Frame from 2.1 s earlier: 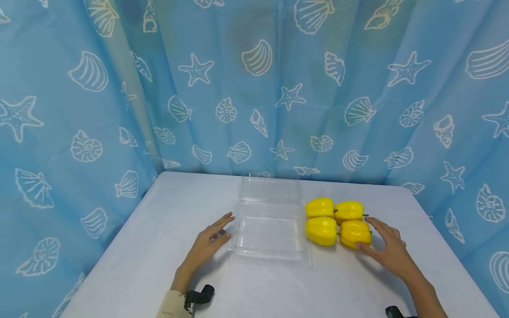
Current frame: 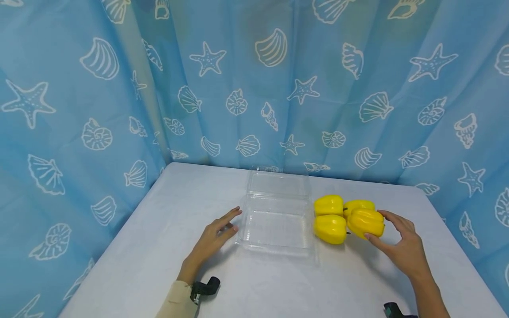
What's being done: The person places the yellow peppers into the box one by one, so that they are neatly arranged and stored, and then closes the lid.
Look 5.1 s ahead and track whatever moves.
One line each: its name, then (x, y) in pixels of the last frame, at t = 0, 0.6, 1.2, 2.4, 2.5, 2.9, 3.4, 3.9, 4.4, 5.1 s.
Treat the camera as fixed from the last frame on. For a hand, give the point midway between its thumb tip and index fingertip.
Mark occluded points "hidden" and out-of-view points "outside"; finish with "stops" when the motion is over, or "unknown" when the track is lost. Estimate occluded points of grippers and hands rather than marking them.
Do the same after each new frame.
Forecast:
yellow bell pepper: (366, 223) (359, 220) (351, 217) (332, 209) (328, 209) (325, 208) (318, 207) (309, 207) (301, 205) (290, 204)
right hand: (371, 218) (365, 215) (357, 212) (337, 206) (334, 206) (331, 206) (324, 204) (315, 204) (307, 202) (295, 201)

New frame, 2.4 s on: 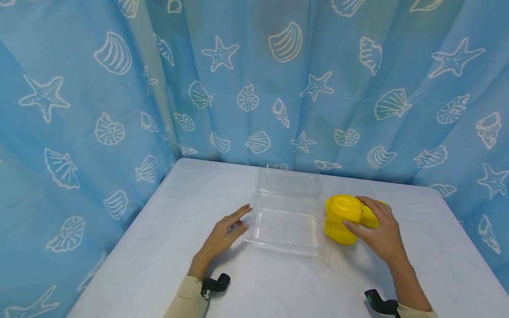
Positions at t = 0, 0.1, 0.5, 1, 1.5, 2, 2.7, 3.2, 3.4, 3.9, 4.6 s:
yellow bell pepper: (344, 209) (341, 209) (338, 208) (331, 207) (322, 206) (313, 204) (301, 203) (293, 203) (291, 203) (281, 203) (274, 205)
right hand: (350, 206) (347, 206) (344, 206) (337, 204) (327, 203) (319, 202) (307, 200) (299, 200) (296, 199) (288, 199) (280, 201)

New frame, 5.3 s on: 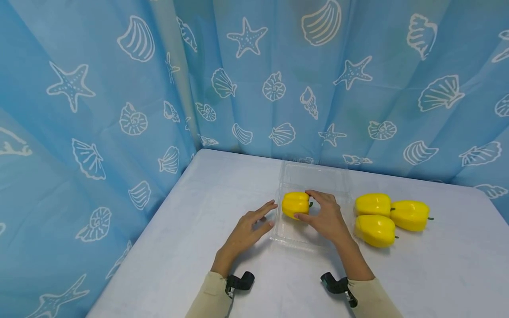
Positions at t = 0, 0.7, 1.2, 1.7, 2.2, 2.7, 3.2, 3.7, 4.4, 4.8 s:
yellow bell pepper: (375, 231) (375, 231) (375, 231) (375, 231) (375, 231) (375, 231) (375, 231) (375, 231) (375, 231) (397, 230)
right hand: (303, 201) (301, 203) (302, 203) (312, 201) (330, 202) (349, 204) (366, 212) (374, 213) (381, 220) (381, 224)

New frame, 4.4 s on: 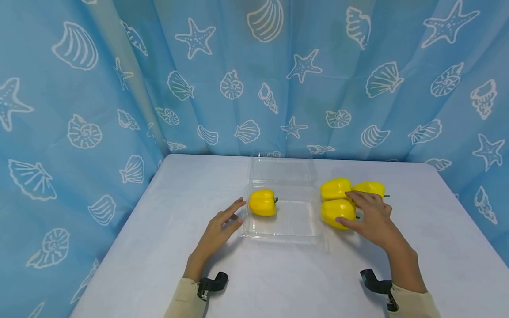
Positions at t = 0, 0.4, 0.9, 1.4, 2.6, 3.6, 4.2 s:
yellow bell pepper: (338, 214) (338, 213) (341, 213) (345, 211) (341, 202) (331, 199) (324, 195)
right hand: (341, 204) (341, 208) (344, 207) (348, 206) (344, 198) (337, 194) (329, 192)

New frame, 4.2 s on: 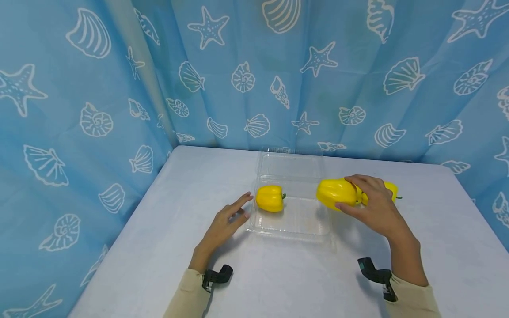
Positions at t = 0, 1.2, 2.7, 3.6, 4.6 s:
yellow bell pepper: (336, 194) (320, 192) (306, 192) (303, 197) (303, 198)
right hand: (340, 191) (324, 188) (310, 188) (306, 192) (306, 193)

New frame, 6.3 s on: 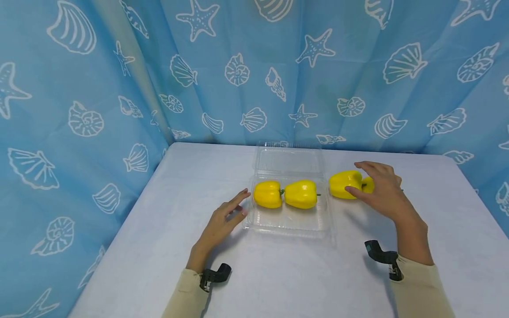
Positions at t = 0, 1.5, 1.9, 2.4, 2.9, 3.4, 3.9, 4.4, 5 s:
yellow bell pepper: (371, 185) (371, 185) (380, 187) (383, 187) (389, 187) (391, 183) (386, 181) (381, 181) (366, 185)
right hand: (350, 176) (380, 179) (380, 183) (384, 184) (392, 182) (394, 178) (391, 176) (386, 177) (373, 180)

